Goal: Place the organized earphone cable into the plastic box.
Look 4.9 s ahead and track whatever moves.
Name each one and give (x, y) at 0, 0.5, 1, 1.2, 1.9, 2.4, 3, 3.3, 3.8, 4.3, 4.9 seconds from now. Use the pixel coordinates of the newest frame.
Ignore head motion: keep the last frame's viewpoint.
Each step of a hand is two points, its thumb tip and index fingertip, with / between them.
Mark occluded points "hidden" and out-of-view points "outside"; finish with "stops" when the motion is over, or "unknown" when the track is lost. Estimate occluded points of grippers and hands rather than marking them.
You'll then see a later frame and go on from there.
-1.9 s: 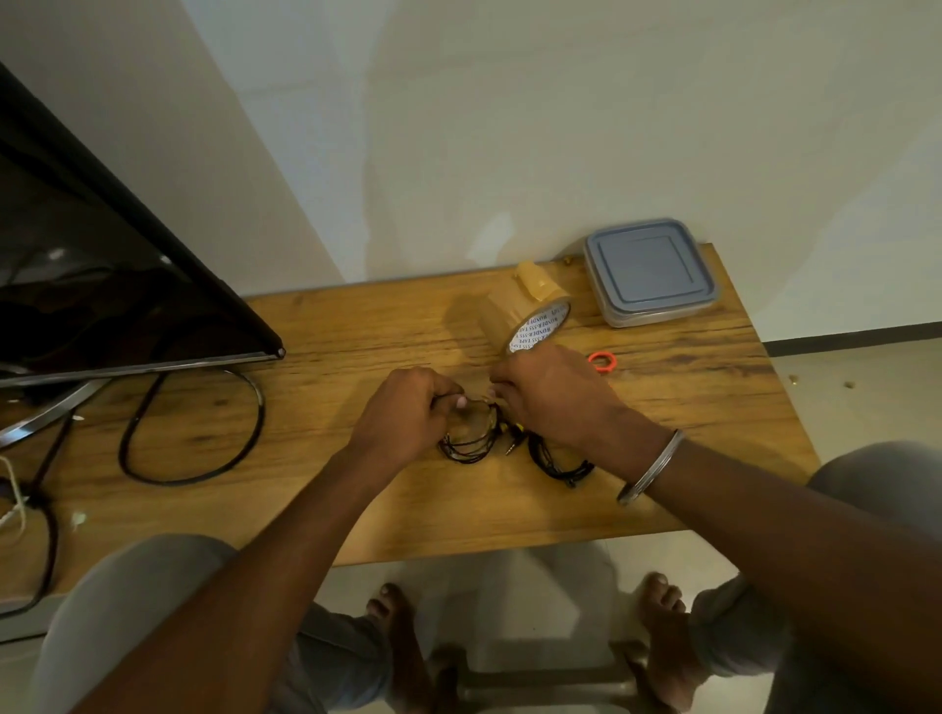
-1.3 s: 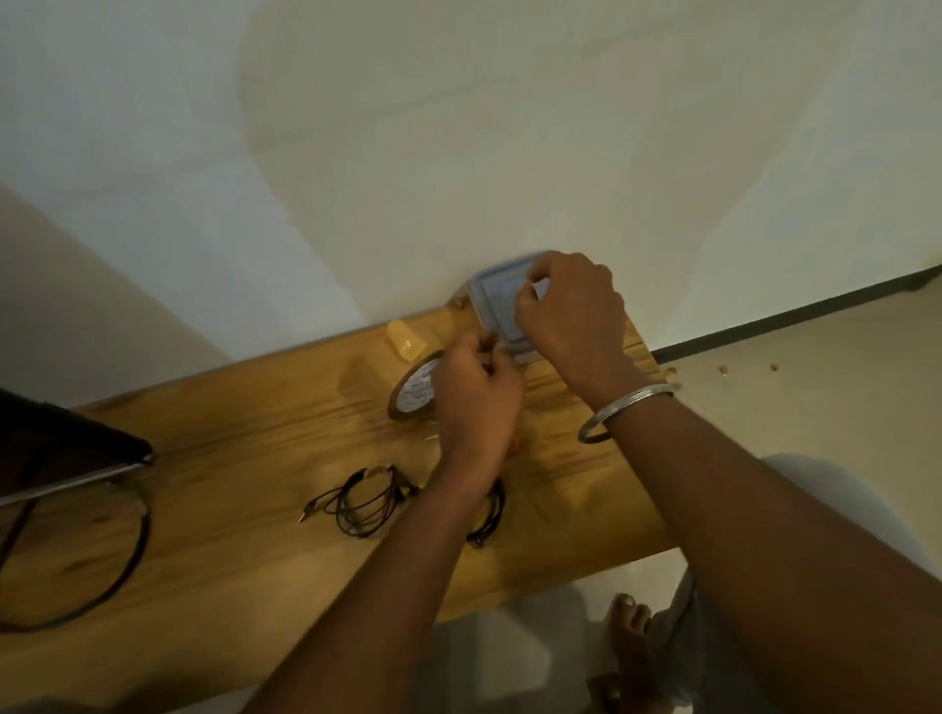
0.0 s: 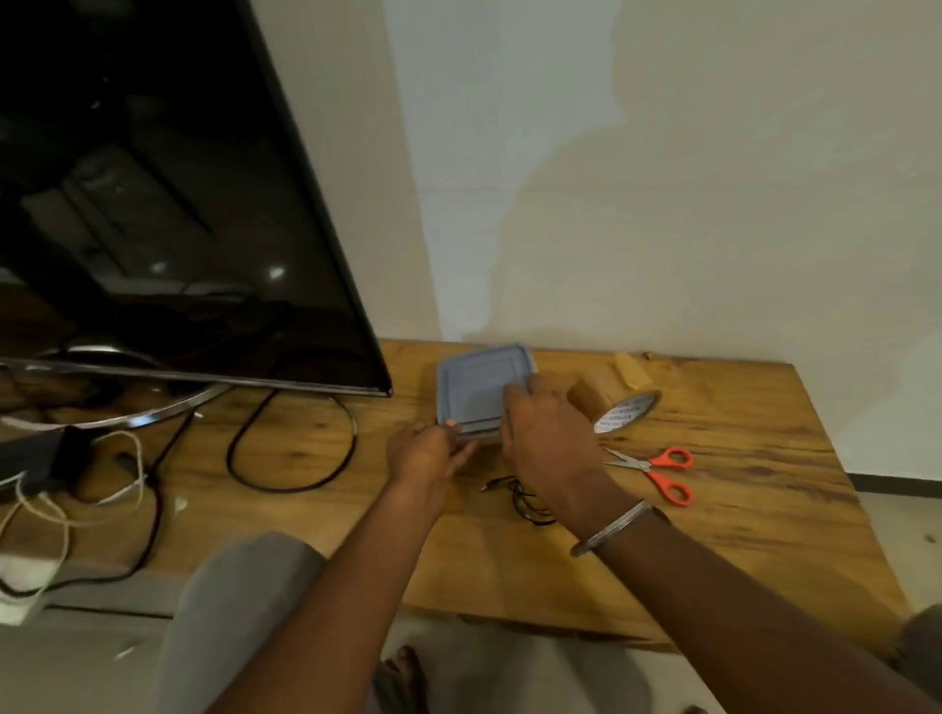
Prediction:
clear plastic box: (486, 406) (478, 414) (447, 415) (486, 413) stops
blue-grey box lid: (484, 387) (475, 393) (464, 381) (510, 318) (719, 437) (692, 456) (692, 456) (692, 456) (692, 456) (692, 456) (683, 444)
coiled black earphones with yellow buds: (527, 501) (527, 501) (527, 501) (527, 501) (556, 495) (547, 491) (514, 485) (517, 492) (480, 395) (506, 423) (511, 434)
coiled black cable: (638, 539) (638, 539) (638, 539) (638, 539) (638, 539) (627, 534) (568, 398) (479, 397) (499, 438) hidden hidden
left hand: (458, 425)/(454, 422) (439, 447)/(445, 429) (439, 446)/(440, 439) (435, 450)/(437, 444) (563, 537)/(559, 481) (546, 521)/(529, 509) (516, 516)/(496, 511) (514, 524)/(493, 515) (487, 422)/(473, 429) (503, 443)/(493, 443) (501, 410)/(514, 410)
right hand: (506, 415)/(511, 396) (443, 443)/(445, 406) (443, 418)/(448, 384) (546, 289)/(555, 303) (666, 449)/(672, 458) (644, 503)/(629, 490) (588, 380)/(582, 374) (507, 379)/(495, 378) (511, 417)/(511, 418) (567, 443)/(548, 441) (656, 464)/(654, 463)

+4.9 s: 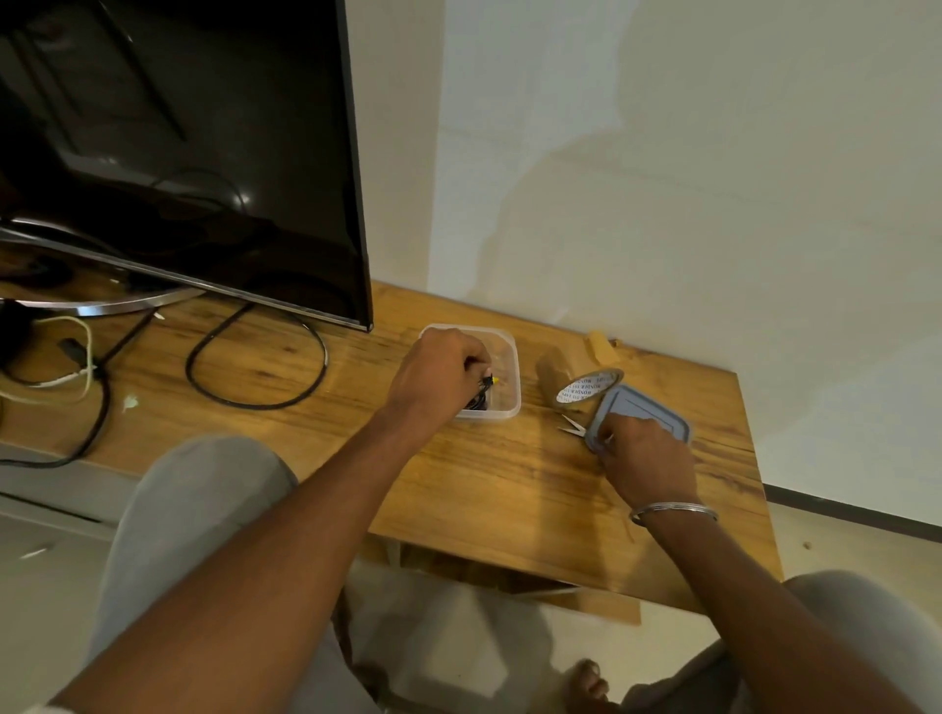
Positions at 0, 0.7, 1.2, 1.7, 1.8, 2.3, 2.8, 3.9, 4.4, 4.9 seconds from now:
clear plastic box: (478, 372) (463, 372) (461, 375) (461, 386) (462, 388) (463, 390) (455, 409) (472, 407) (462, 408) (458, 416)
blue-grey box lid: (637, 420) (609, 291) (461, 352) (458, 372) (460, 374) (462, 378) (457, 399) (474, 393) (463, 396) (459, 406)
coiled black earphones with yellow buds: (483, 387) (459, 377) hidden hidden hidden hidden hidden hidden hidden hidden
left hand: (478, 363)/(490, 365) (431, 321)/(438, 334) (424, 356)/(400, 353) (421, 377)/(413, 375) (419, 379)/(413, 376) (421, 387)/(415, 372) (425, 363)/(402, 348) (447, 374)/(416, 338) (445, 362)/(418, 337) (420, 364)/(405, 367)
right hand: (607, 437)/(606, 436) (569, 346)/(572, 337) (449, 401)/(440, 391) (432, 422)/(429, 406) (432, 437)/(429, 408) (455, 437)/(432, 409) (447, 480)/(444, 417) (456, 463)/(466, 412) (464, 458)/(481, 391) (499, 418)/(519, 386)

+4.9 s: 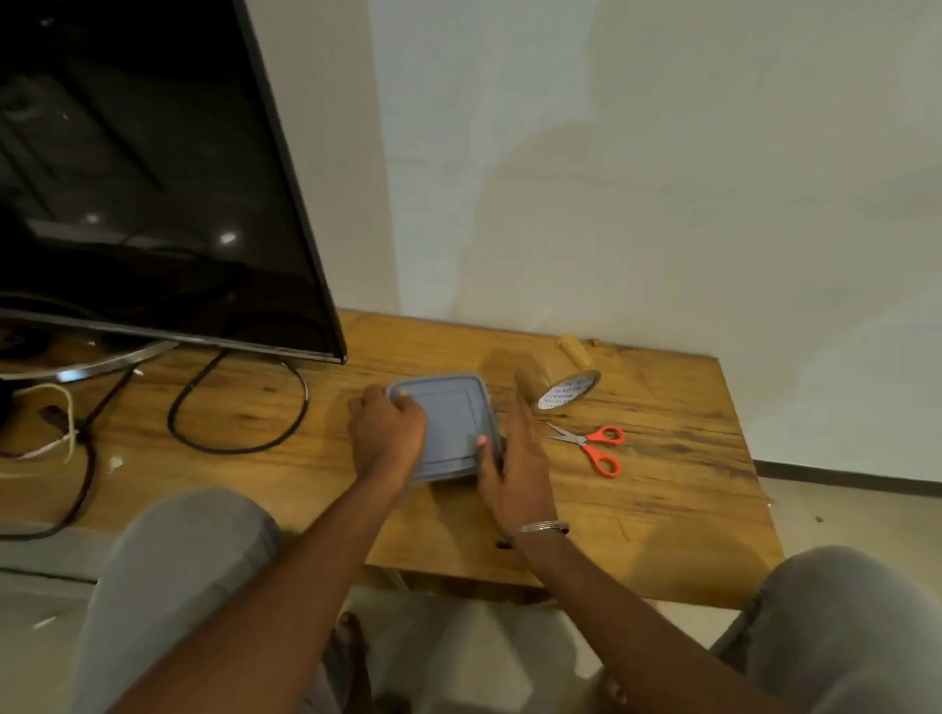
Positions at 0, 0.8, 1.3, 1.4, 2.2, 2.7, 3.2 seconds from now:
clear plastic box: (440, 436) (711, 331) (683, 377) stops
blue-grey box lid: (440, 425) (708, 320) (681, 366) stops
brown tape roll: (556, 381) (556, 381) (556, 381) (556, 381) (555, 386) (628, 456) (678, 460)
orange-handled scissors: (587, 443) (587, 443) (587, 443) (587, 443) (598, 450) (722, 467) (718, 466)
left hand: (398, 389)/(385, 394) (683, 337)/(692, 340) (669, 391)/(659, 385) (665, 396)/(664, 386) (541, 375)/(527, 344) (613, 433)/(606, 449) (666, 456)/(656, 485)
right hand: (479, 433)/(497, 399) (774, 331)/(773, 322) (729, 394)/(732, 378) (725, 397)/(733, 383) (601, 460)/(603, 436) (702, 474)/(715, 481) (715, 482)/(713, 478)

